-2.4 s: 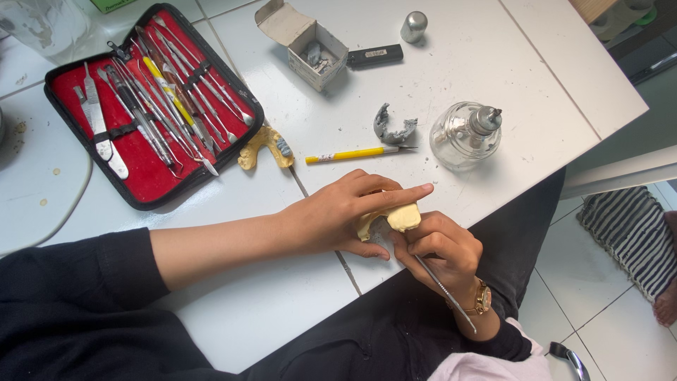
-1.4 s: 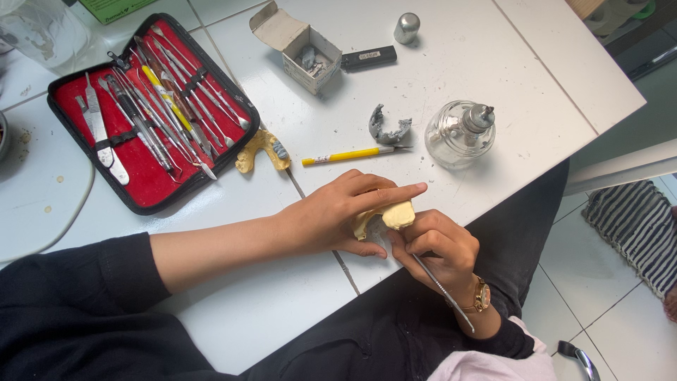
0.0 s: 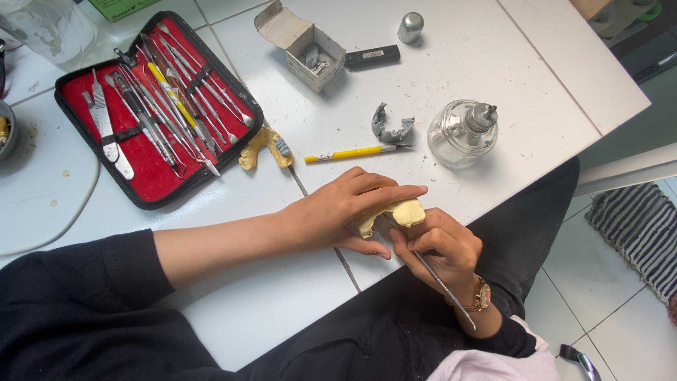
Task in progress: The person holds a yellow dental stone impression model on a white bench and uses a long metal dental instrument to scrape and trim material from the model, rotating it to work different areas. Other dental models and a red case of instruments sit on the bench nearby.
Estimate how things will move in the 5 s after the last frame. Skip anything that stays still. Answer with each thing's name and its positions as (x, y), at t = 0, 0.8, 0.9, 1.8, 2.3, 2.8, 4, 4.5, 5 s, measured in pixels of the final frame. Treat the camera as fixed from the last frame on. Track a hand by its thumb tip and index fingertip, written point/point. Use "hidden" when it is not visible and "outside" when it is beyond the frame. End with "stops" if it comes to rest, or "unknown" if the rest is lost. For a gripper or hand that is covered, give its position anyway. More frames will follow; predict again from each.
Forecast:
yellow dental stone model with full palate: (395, 216) (393, 217) (391, 216) (379, 214) (378, 214) (381, 215) (386, 214) (379, 206) (385, 195)
long metal dental carving instrument: (438, 279) (436, 280) (435, 279) (429, 276) (432, 277) (434, 277) (440, 282) (441, 264) (449, 250)
left hand: (382, 263)/(421, 190) (380, 265)/(422, 194) (379, 263)/(420, 192) (373, 262)/(406, 196) (372, 261)/(407, 198) (374, 259)/(407, 198) (380, 258)/(412, 197) (386, 260)/(394, 181) (389, 232)/(396, 165)
right hand: (390, 233)/(418, 244) (387, 234)/(414, 248) (388, 232)/(415, 248) (381, 235)/(408, 245) (384, 232)/(411, 245) (386, 237)/(411, 246) (393, 238)/(417, 252) (408, 232)/(432, 236) (424, 223)/(435, 218)

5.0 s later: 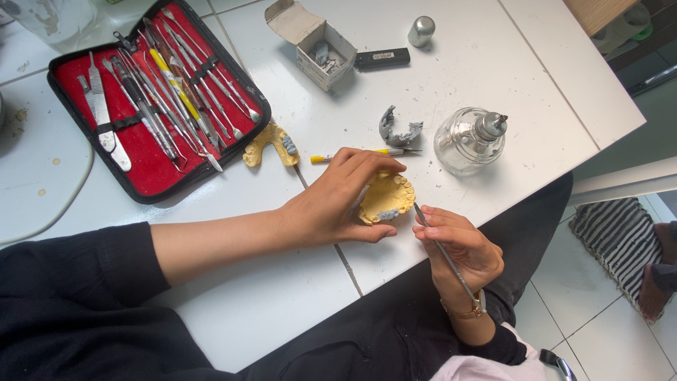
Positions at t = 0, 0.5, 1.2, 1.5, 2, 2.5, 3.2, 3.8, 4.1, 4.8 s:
yellow dental stone model with full palate: (386, 198) (385, 202) (379, 207) stops
long metal dental carving instrument: (446, 256) (480, 239) (468, 265) stops
left hand: (388, 236)/(398, 169) (380, 236)/(401, 176) (378, 240)/(397, 182) stops
right hand: (423, 228)/(434, 223) (421, 215)/(435, 206) (409, 234)/(434, 234) (407, 235)/(431, 234) stops

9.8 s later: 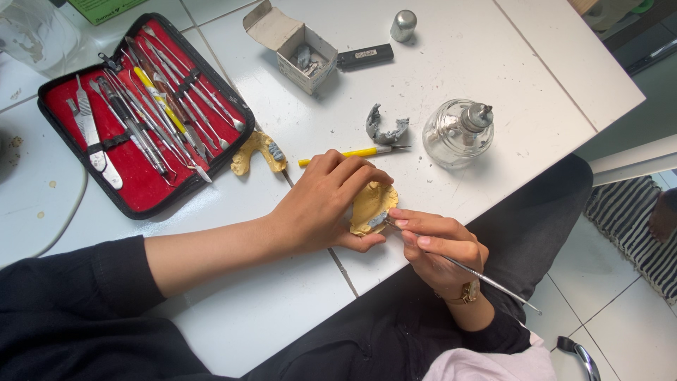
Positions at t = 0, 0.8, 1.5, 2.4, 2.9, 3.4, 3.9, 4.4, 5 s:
long metal dental carving instrument: (462, 267) (461, 266) (460, 267) (471, 263) (430, 280) (424, 279) stops
right hand: (403, 235)/(427, 233) (404, 236)/(426, 232) (404, 237)/(423, 233) (412, 233)/(438, 230) (388, 238)/(411, 247) (382, 238)/(407, 247) stops

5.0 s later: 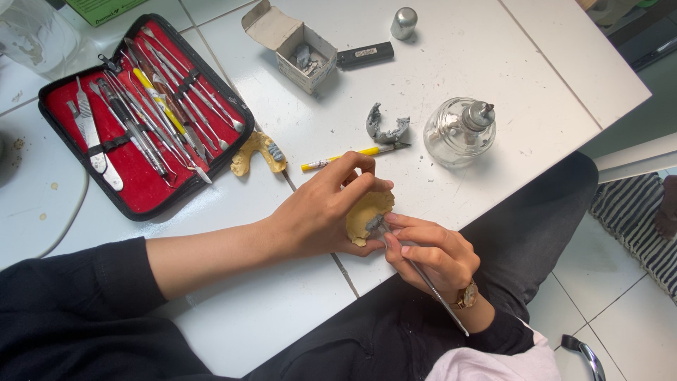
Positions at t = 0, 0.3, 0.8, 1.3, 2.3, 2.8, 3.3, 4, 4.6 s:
left hand: (375, 243)/(388, 187) (376, 243)/(387, 187) (378, 243)/(385, 186) (377, 247)/(383, 185) (379, 257)/(380, 186) (381, 263)/(377, 186) (382, 265)/(380, 184) (385, 258)/(374, 180) (384, 259)/(373, 179)

